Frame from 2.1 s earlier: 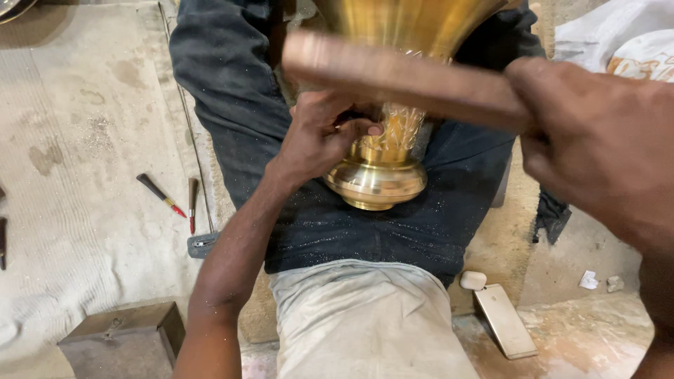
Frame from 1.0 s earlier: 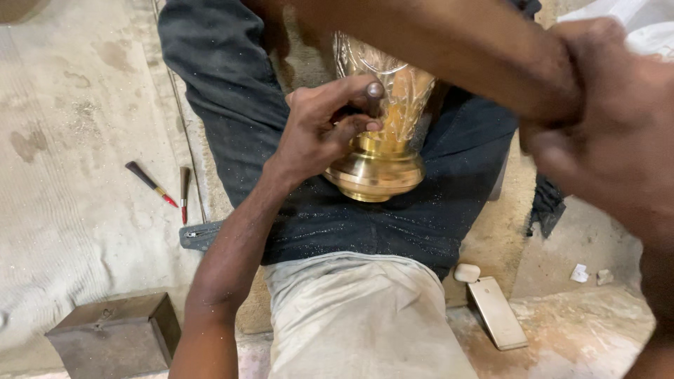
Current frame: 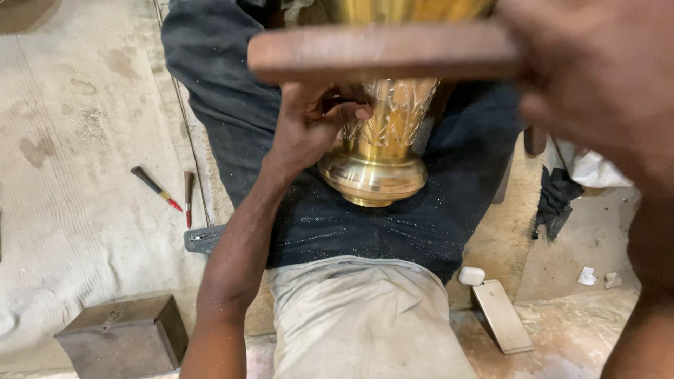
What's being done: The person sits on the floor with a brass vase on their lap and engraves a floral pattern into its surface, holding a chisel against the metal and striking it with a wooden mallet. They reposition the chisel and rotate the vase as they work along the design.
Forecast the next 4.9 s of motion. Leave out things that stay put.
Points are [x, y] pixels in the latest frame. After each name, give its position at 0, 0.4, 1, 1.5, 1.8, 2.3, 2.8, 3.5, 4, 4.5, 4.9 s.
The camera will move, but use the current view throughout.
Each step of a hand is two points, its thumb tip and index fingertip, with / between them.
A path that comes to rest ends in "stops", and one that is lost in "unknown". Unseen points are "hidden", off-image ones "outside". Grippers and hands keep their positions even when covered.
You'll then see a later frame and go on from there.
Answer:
wooden mallet stick: [400, 53] [445, 26] [404, 43] [399, 48] [379, 34] [383, 29] [407, 64] [410, 70] [409, 75] [414, 111] [450, 87]
small steel chisel: [352, 95] [356, 84] [366, 94] [363, 100] [362, 100] [362, 97] [361, 107] [363, 110] [363, 114] [381, 118] [396, 122]
left hand: [365, 103]/[363, 61] [364, 104]/[367, 68] [378, 112]/[362, 69] [377, 115]/[362, 75] [379, 120]/[366, 82] [379, 117]/[367, 79] [375, 116]/[361, 80] [376, 120]/[365, 79] [375, 122]/[371, 94] [362, 134]/[361, 106] [386, 133]/[405, 104]
right hand: [522, 84]/[520, 39] [527, 79]/[522, 32] [525, 71]/[516, 22] [525, 79]/[523, 54] [523, 80]/[508, 42] [524, 96]/[525, 83] [526, 90]/[519, 62] [532, 89]/[519, 49] [529, 103]/[519, 64] [530, 132]/[540, 107] [522, 107]/[534, 89]

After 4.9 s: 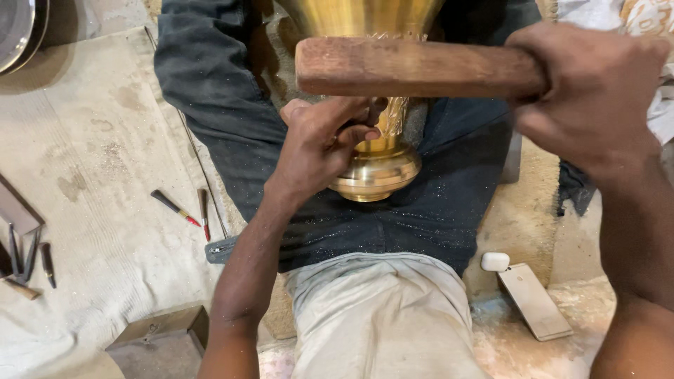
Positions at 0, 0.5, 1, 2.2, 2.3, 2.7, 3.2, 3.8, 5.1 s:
wooden mallet stick: [427, 69] [411, 82] [435, 75] [490, 105] [487, 112] [516, 133] [510, 151] [468, 157] [506, 145]
small steel chisel: [374, 113] [370, 116] [345, 91] [423, 113] [422, 112] [436, 128] [442, 144] [436, 138] [444, 144]
left hand: [367, 125]/[378, 94] [355, 126]/[375, 102] [367, 110]/[363, 93] [406, 125]/[442, 94] [404, 125]/[437, 99] [413, 128]/[445, 118] [416, 147]/[454, 134] [415, 145]/[448, 133] [421, 141]/[457, 132]
right hand: [504, 78]/[512, 58] [490, 93]/[511, 84] [495, 128]/[513, 101] [488, 169]/[522, 144] [480, 175]/[513, 145] [479, 215]/[491, 187] [467, 225]/[477, 201] [452, 225]/[460, 211] [465, 223]/[463, 214]

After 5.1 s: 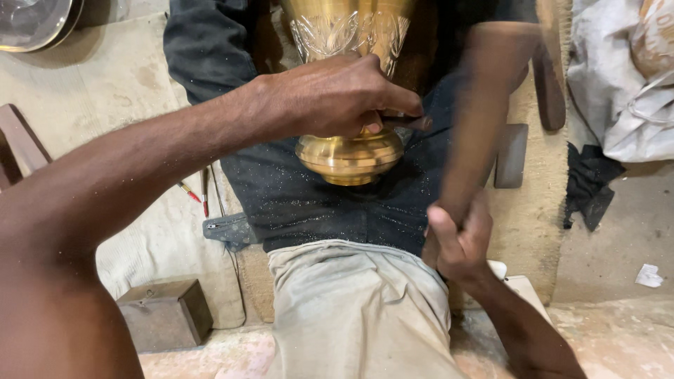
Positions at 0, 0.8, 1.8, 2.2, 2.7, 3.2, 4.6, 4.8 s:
wooden mallet stick: [476, 132] [499, 158] [541, 70] [474, 4] outside [404, 11] outside outside
small steel chisel: [406, 123] [411, 122] outside [348, 37] [355, 43] [345, 49] [350, 25] [359, 18]
left hand: [383, 119]/[419, 111] [382, 120]/[421, 108] [311, 33]/outside [352, 53]/[356, 16] [352, 63]/[354, 32] [352, 58]/[348, 37] [351, 36]/outside [345, 34]/outside
right hand: [427, 210]/[432, 203] [435, 212]/[434, 204] [464, 157]/[499, 135] [455, 65]/[497, 18] [493, 41]/[493, 4] [496, 49]/[507, 8] [524, 20]/outside [511, 25]/[527, 6]

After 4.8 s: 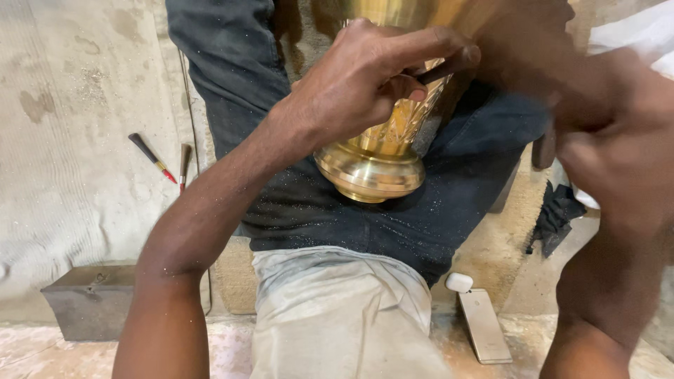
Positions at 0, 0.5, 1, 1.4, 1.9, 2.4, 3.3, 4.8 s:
wooden mallet stick: [532, 58] [522, 58] [518, 60] [616, 47] [589, 50] [493, 53] outside [462, 120]
small steel chisel: [442, 69] [433, 75] [434, 78] [425, 46] [427, 55] [404, 66] [420, 27] [459, 68]
left hand: [417, 76]/[463, 49] [424, 84]/[466, 52] [426, 86]/[467, 51] [419, 72]/[439, 17] [415, 76]/[438, 33] [413, 79]/[423, 49] [413, 53]/[443, 1] [425, 92]/[488, 57]
right hand: [567, 106]/[589, 95] [575, 114]/[591, 96] [570, 118]/[594, 103] [587, 111]/[606, 93] [567, 87]/[591, 71] [578, 128]/[599, 88] [561, 93]/[598, 34] [426, 178]/[431, 171]

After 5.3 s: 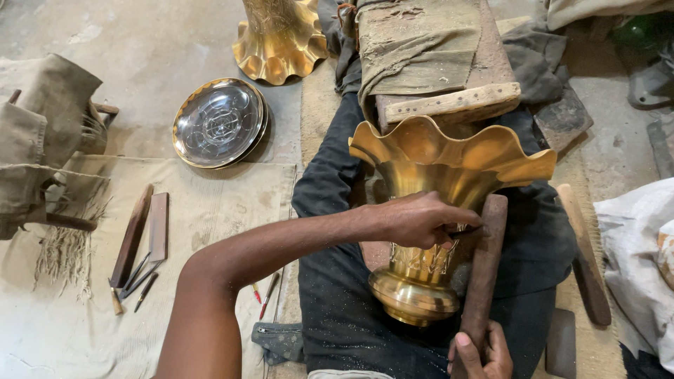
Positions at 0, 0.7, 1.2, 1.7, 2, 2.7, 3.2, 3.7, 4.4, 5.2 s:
wooden mallet stick: [480, 278] [490, 281] [520, 297] [510, 292] [576, 316] [501, 309] [570, 341] [520, 311] [546, 337] [529, 304]
small steel chisel: [465, 233] [464, 233] [469, 236] [471, 249] [470, 247] [470, 256] [474, 256] [474, 250] [478, 260] [472, 253]
left hand: [448, 246]/[482, 224] [451, 241]/[487, 227] [452, 243]/[491, 230] [450, 251]/[492, 244] [450, 253]/[491, 246] [450, 256]/[490, 257] [451, 254]/[491, 253] [453, 251]/[492, 252] [455, 254]/[491, 259] [448, 253]/[485, 250]
right hand: [462, 329]/[469, 323] [465, 331]/[475, 328] [485, 359]/[497, 354] [489, 354]/[498, 346] [489, 356]/[495, 360] [472, 363]/[480, 363] [475, 365]/[482, 373] [475, 367]/[485, 356] [474, 367]/[491, 354] [475, 348]/[493, 331]

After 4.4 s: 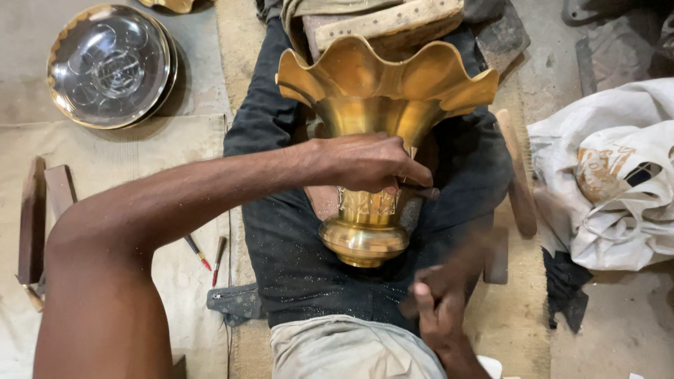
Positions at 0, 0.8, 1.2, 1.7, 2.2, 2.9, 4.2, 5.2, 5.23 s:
wooden mallet stick: [479, 251] [465, 224] [452, 210] [473, 194] [464, 186] [532, 38] [509, 108] [476, 119] [476, 119]
small steel chisel: [419, 189] [413, 184] [380, 124] [367, 147] [368, 148] [309, 179] [314, 155] [335, 154] [335, 154]
left hand: [397, 187]/[431, 187] [391, 187]/[425, 179] [388, 138]/[398, 98] [381, 170]/[371, 139] [384, 168]/[375, 145] [326, 183]/[316, 173] [332, 166]/[314, 148] [354, 161]/[338, 142] [354, 161]/[338, 142]
right hand: [419, 287]/[433, 272] [420, 269]/[436, 252] [423, 254]/[433, 245] [422, 243]/[446, 222] [415, 237]/[438, 214] [472, 78]/[502, 59] [462, 152]/[481, 147] [446, 160]/[465, 159] [447, 160]/[465, 159]

